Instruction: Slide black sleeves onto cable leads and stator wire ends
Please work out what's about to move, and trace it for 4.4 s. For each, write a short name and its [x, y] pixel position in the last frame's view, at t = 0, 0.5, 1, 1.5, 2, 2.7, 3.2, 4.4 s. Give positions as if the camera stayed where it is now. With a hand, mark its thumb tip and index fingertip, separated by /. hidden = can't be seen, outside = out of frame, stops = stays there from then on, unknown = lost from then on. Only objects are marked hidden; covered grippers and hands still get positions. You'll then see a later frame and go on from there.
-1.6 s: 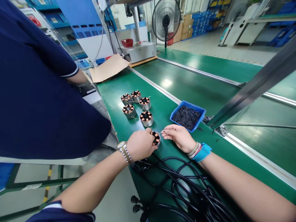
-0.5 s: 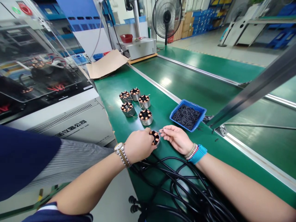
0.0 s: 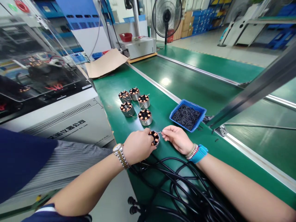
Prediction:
right hand: [162, 131]/[163, 132] [162, 130]/[162, 132] [162, 130]/[161, 133] [161, 131]/[163, 136] [159, 128]/[162, 137] [162, 132]/[162, 136] [201, 117]/[198, 119] [164, 130]/[165, 129]

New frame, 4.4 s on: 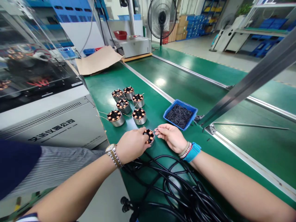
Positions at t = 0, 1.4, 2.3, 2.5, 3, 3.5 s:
copper-wound stator: [148, 137] [156, 144] [159, 149] stops
copper-wound stator: [139, 116] [139, 116] [148, 129] stops
left hand: [150, 144]/[146, 142] [159, 148]/[153, 145] [151, 134]/[145, 128] [151, 137]/[146, 130] stops
right hand: [158, 128]/[159, 128] [171, 136]/[165, 134] [187, 132]/[187, 133] [161, 125]/[163, 125] [156, 122]/[158, 121] [154, 124]/[155, 123]

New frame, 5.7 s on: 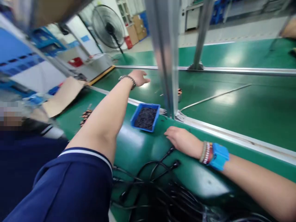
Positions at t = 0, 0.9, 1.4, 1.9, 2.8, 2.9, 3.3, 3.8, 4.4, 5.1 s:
copper-wound stator: hidden [120, 145] [129, 159] [130, 159] [132, 159] [133, 159] [141, 166] stops
copper-wound stator: [77, 153] [77, 153] [77, 153] [77, 153] [77, 153] [77, 153] [70, 155] [108, 154] [122, 156] [122, 156]
left hand: [150, 80]/[146, 76] [123, 147]/[120, 147] [138, 168]/[131, 150] [135, 167]/[133, 149] [136, 168]/[132, 149] [139, 169]/[135, 151] [97, 156]/[99, 150] [119, 155]/[114, 154] [132, 160]/[128, 156] [132, 161]/[129, 156]
right hand: [169, 139]/[166, 141] [150, 116]/[150, 118] [138, 142]/[138, 146] [136, 145]/[137, 148] [142, 157]/[138, 156] [142, 150]/[139, 153] [146, 121]/[150, 122] [130, 142]/[132, 142] [131, 142]/[132, 141] [130, 144]/[131, 145]

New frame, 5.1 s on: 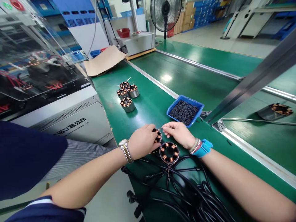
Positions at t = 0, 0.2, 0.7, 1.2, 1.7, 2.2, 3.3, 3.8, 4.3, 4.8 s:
copper-wound stator: [169, 153] [169, 153] [169, 153] [169, 153] [169, 153] [169, 153] [169, 153] [165, 148] [209, 77] [226, 94]
copper-wound stator: [157, 136] [157, 136] [156, 136] [156, 136] [157, 135] [157, 135] [158, 134] [164, 131] [216, 76] [221, 91]
left hand: [160, 144]/[157, 139] [160, 145]/[157, 139] [161, 145]/[157, 139] [161, 145]/[157, 140] [161, 145]/[157, 139] [161, 145]/[158, 139] [161, 143]/[157, 140] [161, 138]/[154, 137] [191, 76]/[181, 72] unknown
right hand: [163, 129]/[162, 130] [163, 129]/[162, 131] [161, 127]/[164, 135] [160, 130]/[160, 132] [160, 128]/[165, 135] [162, 127]/[163, 133] [166, 135]/[159, 138] [191, 132]/[184, 132] [194, 134]/[190, 136] [195, 122]/[193, 125]

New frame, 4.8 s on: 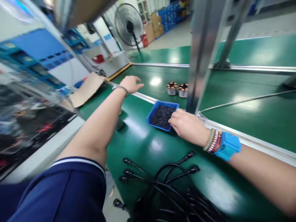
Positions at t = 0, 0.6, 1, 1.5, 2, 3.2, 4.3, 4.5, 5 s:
copper-wound stator: hidden [117, 127] [140, 150] [141, 150] [141, 150] [157, 161] stops
copper-wound stator: [99, 132] [99, 132] [99, 132] [99, 132] [99, 132] hidden [140, 147] stops
right hand: [172, 124]/[173, 127] [165, 116]/[167, 119] [153, 144]/[156, 147] [152, 143]/[155, 146] [147, 143]/[149, 148] [161, 120]/[162, 122] [145, 135]/[147, 136] [145, 136]/[147, 137] [145, 138]/[150, 143]

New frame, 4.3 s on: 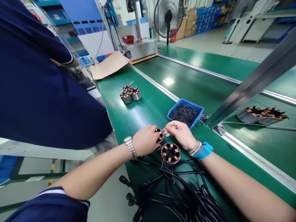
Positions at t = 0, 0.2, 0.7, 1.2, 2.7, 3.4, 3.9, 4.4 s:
right hand: [166, 127]/[166, 128] [166, 127]/[166, 129] [164, 129]/[166, 135] [165, 129]/[164, 132] [202, 119]/[200, 120] [193, 122]/[189, 121] [167, 128]/[167, 129] [165, 130]/[166, 132]

